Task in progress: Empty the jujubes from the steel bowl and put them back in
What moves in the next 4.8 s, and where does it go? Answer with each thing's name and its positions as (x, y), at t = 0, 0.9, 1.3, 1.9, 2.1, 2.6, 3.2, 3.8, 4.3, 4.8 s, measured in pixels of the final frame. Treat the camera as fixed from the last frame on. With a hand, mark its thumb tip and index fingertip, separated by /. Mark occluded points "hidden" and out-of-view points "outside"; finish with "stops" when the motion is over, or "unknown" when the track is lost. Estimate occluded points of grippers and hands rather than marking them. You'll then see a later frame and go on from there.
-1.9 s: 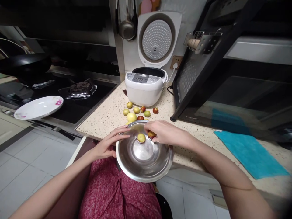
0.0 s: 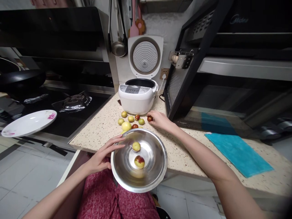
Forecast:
steel bowl: (139, 161) (139, 159) (139, 160) (142, 159) (143, 159) (143, 158) (138, 163) (138, 162) (139, 161) (148, 159)
dark red jujube: (150, 118) (144, 147) (144, 147) (136, 150) stops
yellow-green jujube: (121, 122) (121, 122) (121, 122) (121, 122) (121, 122) (116, 123) (120, 147) (128, 154) (116, 151) (116, 151)
left hand: (110, 171)/(124, 147) (110, 170)/(124, 146) (111, 170)/(124, 147) (111, 142)/(119, 128) (118, 128)/(122, 118) (117, 126)/(121, 124) (124, 151)/(129, 143) (129, 157)/(134, 154) (117, 131)/(122, 128) (122, 140)/(128, 135)
right hand: (151, 121)/(148, 120) (146, 149)/(142, 148) (146, 151)/(142, 148) (140, 134)/(137, 131) (139, 133)/(136, 131) (140, 134)/(137, 129) (142, 135)/(133, 138) (144, 135)/(134, 138) (145, 135)/(136, 138) (148, 134)/(141, 137)

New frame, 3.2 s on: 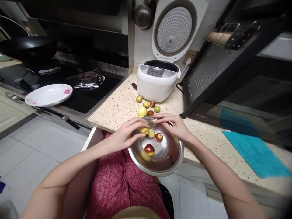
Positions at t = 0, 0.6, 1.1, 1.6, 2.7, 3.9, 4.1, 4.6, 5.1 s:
steel bowl: (156, 148) (155, 146) (157, 146) (166, 146) (157, 145) (147, 140) (148, 139) (152, 139) (152, 139)
yellow-green jujube: (144, 131) (150, 139) (144, 135) stops
reddish-brown jujube: (151, 113) (151, 113) (151, 113) (151, 113) (151, 113) (159, 112) (159, 114) (160, 120) (158, 134)
oval yellow jujube: hidden hidden hidden hidden hidden hidden hidden (169, 123) (168, 132)
left hand: (145, 135)/(152, 129) (148, 141)/(152, 139) (137, 115)/(142, 113) (141, 125)/(148, 121) (133, 120)/(140, 113) (122, 122)/(126, 136) (124, 125)/(134, 136) (131, 136)/(146, 132) (133, 133)/(148, 133)
right hand: (161, 122)/(153, 124) (163, 123)/(154, 124) (164, 123)/(155, 124) (168, 122)/(161, 124) (166, 113)/(161, 113) (156, 119)/(152, 118) (158, 117)/(153, 114) (160, 126)/(156, 119) (158, 140)/(150, 134)

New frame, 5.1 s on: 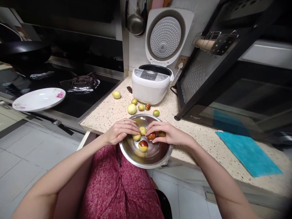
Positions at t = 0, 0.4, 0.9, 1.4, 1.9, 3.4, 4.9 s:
reddish-brown jujube: (151, 136) (150, 141) (151, 139) (151, 146) stops
green jujube: (156, 113) (156, 113) (156, 113) (156, 113) (156, 113) (156, 113) (163, 111)
oval yellow jujube: (162, 134) (161, 135) (161, 135) (162, 137) (162, 135) (155, 139) (155, 139)
right hand: (152, 142)/(144, 136) (152, 144)/(145, 142) (152, 144)/(148, 141) (159, 147)/(151, 140) (159, 143)/(153, 137) (159, 127)/(157, 127) (161, 115)/(159, 109)

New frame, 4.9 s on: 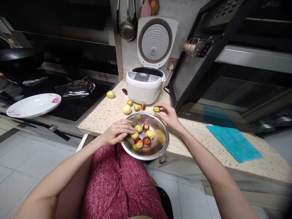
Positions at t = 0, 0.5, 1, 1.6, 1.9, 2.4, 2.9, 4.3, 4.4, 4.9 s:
green jujube: (156, 109) (148, 128) (143, 135) stops
small red and yellow jujube: (143, 107) (143, 107) (143, 107) (143, 107) (143, 107) (143, 107) (147, 111) (150, 126) stops
left hand: (127, 135)/(138, 133) (127, 135)/(138, 134) (127, 134)/(138, 133) (127, 131)/(138, 127) (119, 115)/(128, 107) (122, 132)/(136, 124) (122, 132)/(135, 126) unknown
right hand: (155, 113)/(153, 108) (149, 134)/(144, 128) (149, 135)/(143, 133) (149, 126)/(145, 126) (155, 112)/(150, 110) (146, 114)/(141, 108) (149, 113)/(143, 112) (149, 128)/(149, 129) (149, 129)/(149, 130) (145, 109)/(142, 110)

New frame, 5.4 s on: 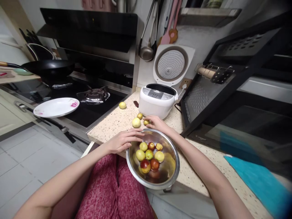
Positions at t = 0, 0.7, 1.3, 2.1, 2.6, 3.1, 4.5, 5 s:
yellow-green jujube: (146, 122) (151, 147) (149, 145) (148, 144) stops
small yellow jujube: (140, 116) (140, 116) (140, 116) (140, 116) (140, 116) (144, 120) (155, 143) (154, 147)
right hand: (146, 125)/(142, 121) (155, 146)/(148, 146) (153, 148)/(147, 146) (148, 141)/(145, 147) (147, 120)/(140, 115) (147, 121)/(139, 116) (156, 146)/(152, 144) (154, 148)/(152, 146)

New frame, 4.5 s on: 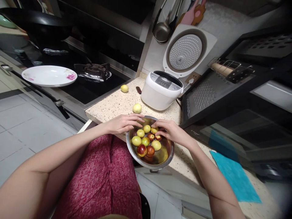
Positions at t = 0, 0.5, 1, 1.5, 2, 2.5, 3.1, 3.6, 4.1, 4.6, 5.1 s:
large pale yellow jujube: (137, 109) (137, 109) (133, 108) (128, 107) (131, 108) (144, 131) (149, 130) (150, 133) stops
oval yellow jujube: (125, 88) (125, 88) (125, 88) (125, 88) (125, 88) (125, 88) (125, 88) (125, 88) (125, 88) (125, 89) (129, 98)
left hand: (133, 129)/(144, 128) (133, 129)/(145, 127) (135, 119)/(144, 110) (134, 117)/(139, 109) (135, 115)/(140, 109) (145, 141)/(148, 116) (132, 131)/(142, 124) (131, 142)/(144, 135) (134, 141)/(140, 138) (137, 140)/(138, 137) (136, 139)/(137, 137)
right hand: (154, 133)/(151, 130) (153, 134)/(150, 133) (152, 132)/(151, 132) (152, 131)/(151, 132) (153, 127)/(148, 125) (147, 136)/(141, 128) (149, 137)/(146, 127) (150, 129)/(149, 122) (130, 100)/(127, 94) (127, 96)/(125, 90) (126, 102)/(126, 97)

